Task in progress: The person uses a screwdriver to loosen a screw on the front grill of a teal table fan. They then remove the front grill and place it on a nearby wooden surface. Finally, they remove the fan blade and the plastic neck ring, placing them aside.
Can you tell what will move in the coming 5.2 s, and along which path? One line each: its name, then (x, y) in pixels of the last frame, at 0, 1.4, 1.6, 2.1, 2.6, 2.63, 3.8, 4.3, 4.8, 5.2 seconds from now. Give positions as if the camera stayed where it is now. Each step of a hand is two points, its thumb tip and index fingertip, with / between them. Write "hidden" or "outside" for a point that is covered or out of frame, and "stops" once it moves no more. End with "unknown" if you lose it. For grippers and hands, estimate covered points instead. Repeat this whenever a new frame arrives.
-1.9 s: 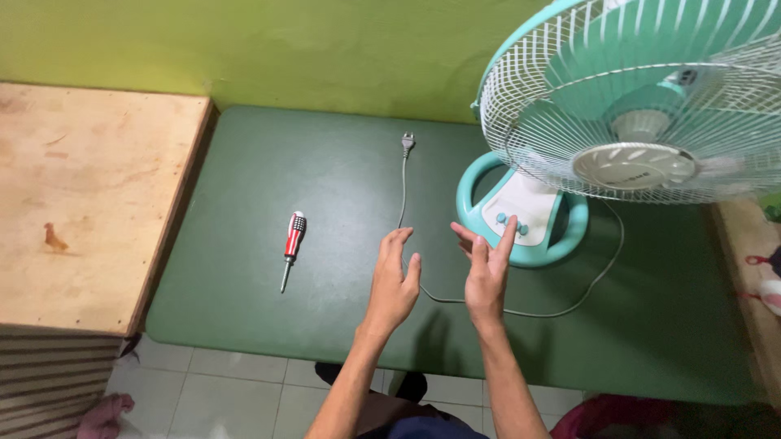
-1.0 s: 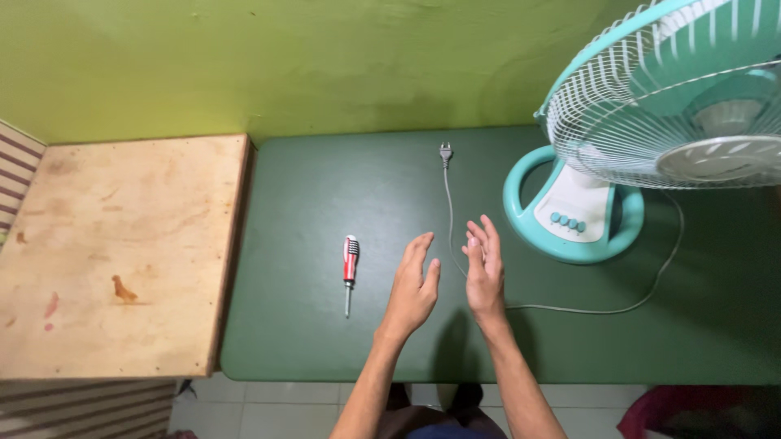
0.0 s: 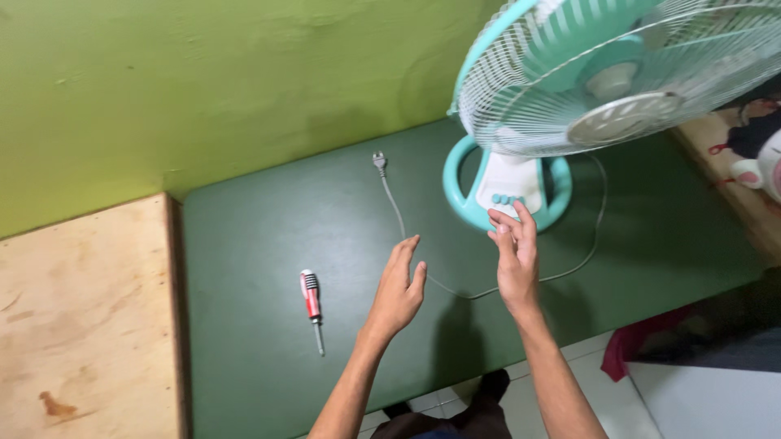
teal and white table fan: (574, 107) (562, 92) (543, 103) (563, 92) (612, 69) (617, 68) (650, 93) (585, 113) (544, 134) (539, 137)
left hand: (421, 264)/(416, 236) (483, 213)/(475, 207) (468, 218)/(454, 215) (483, 196)/(455, 203) (502, 188)/(467, 193) (503, 186)/(468, 191) (528, 166)/(513, 161) (493, 168)/(478, 174) (480, 166)/(461, 167) (475, 166)/(456, 167)
right hand: (505, 225)/(514, 201) (725, 100)/(742, 45) (714, 101)/(731, 55) (714, 95)/(718, 86) outside/(767, 59) outside/(767, 61) outside (748, 147)/(731, 157) (700, 168)/(664, 162) (687, 167)/(655, 166)

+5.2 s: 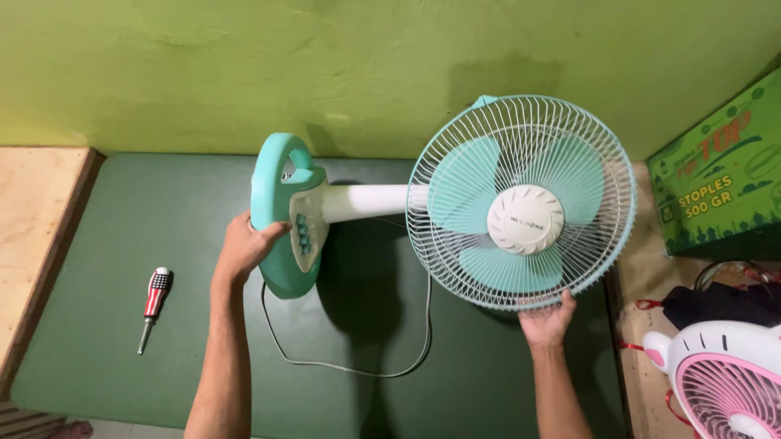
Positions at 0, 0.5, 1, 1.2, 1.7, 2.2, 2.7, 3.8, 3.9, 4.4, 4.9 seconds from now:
teal and white table fan: (470, 201) (458, 203) (456, 199) (485, 185) stops
screwdriver with American flag handle: (154, 305) (154, 305) (154, 305) (154, 305) (154, 305) (154, 305) (143, 315) (129, 273) (132, 272) (253, 298) (401, 344)
left hand: (285, 226)/(279, 220) (288, 200)/(277, 195) (290, 208)/(243, 194) (263, 245)/(235, 226) (169, 367)/(165, 357) (124, 390)/(128, 373) (130, 345)/(134, 334) (116, 280)/(123, 289) (117, 279)/(124, 289) (214, 304)/(216, 310) (359, 344)/(353, 345)
right hand: (566, 288)/(548, 273) (539, 296)/(544, 278) (537, 290)/(537, 298) (490, 290)/(488, 299) (254, 331)/(268, 342) (191, 331)/(185, 333) (170, 313)/(142, 299) (137, 281)/(119, 262) (142, 282)/(125, 260) (289, 299)/(317, 284) (437, 350)/(445, 336)

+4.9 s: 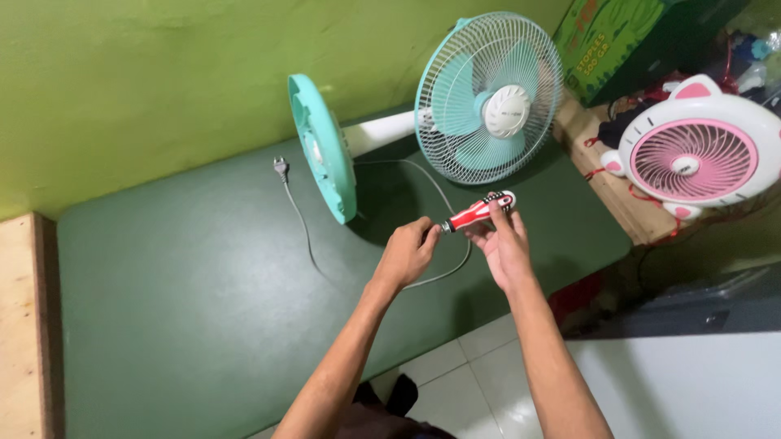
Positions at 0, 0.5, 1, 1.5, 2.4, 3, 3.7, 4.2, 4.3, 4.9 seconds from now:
teal and white table fan: (449, 112) (449, 112) (449, 112) (450, 113) (467, 109) (482, 94) stops
screwdriver with American flag handle: (467, 216) (554, 147) (579, 86) outside outside (554, 11) (517, 4) stops
left hand: (438, 228)/(429, 237) (462, 157)/(466, 147) (458, 64)/(451, 67) (482, 61)/(425, 38) (490, 76)/(436, 56) (456, 30)/(444, 39) (475, 44)/(464, 44) stops
right hand: (496, 206)/(493, 201) (582, 139)/(576, 140) (606, 73)/(591, 82) outside outside outside outside outside outside outside

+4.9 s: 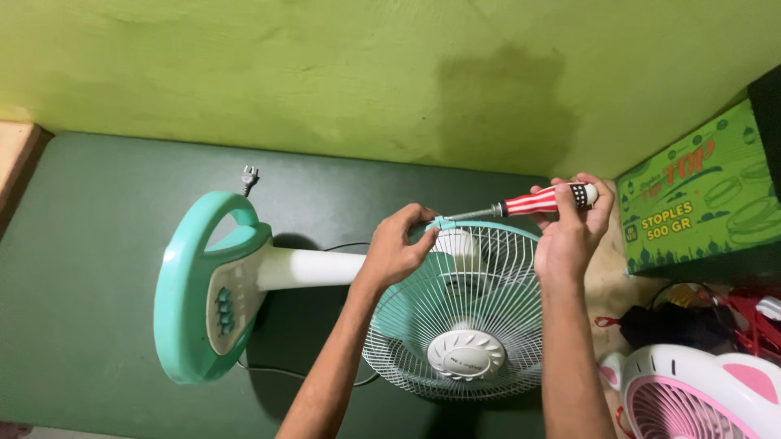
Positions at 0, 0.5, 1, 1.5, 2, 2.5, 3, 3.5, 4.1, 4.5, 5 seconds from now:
right hand: (563, 184)/(584, 174) (580, 185)/(587, 174) (579, 186)/(585, 181) (575, 185)/(581, 173) (572, 186)/(587, 185) (567, 184)/(579, 180) (570, 176)/(586, 182) (569, 178)/(575, 180) (571, 178)/(579, 170) (570, 178)/(579, 171) (564, 182)/(576, 172)

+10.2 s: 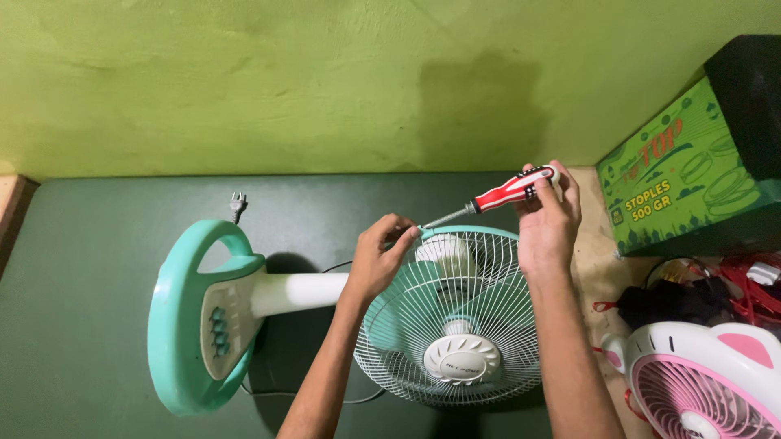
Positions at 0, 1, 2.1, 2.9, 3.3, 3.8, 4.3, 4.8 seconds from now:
left hand: (416, 228)/(415, 228) (413, 226)/(412, 227) (409, 227)/(406, 228) (409, 236)/(407, 225) (409, 237)/(408, 227) (397, 224)/(404, 227) (388, 227)/(392, 227) (386, 221)/(389, 218)

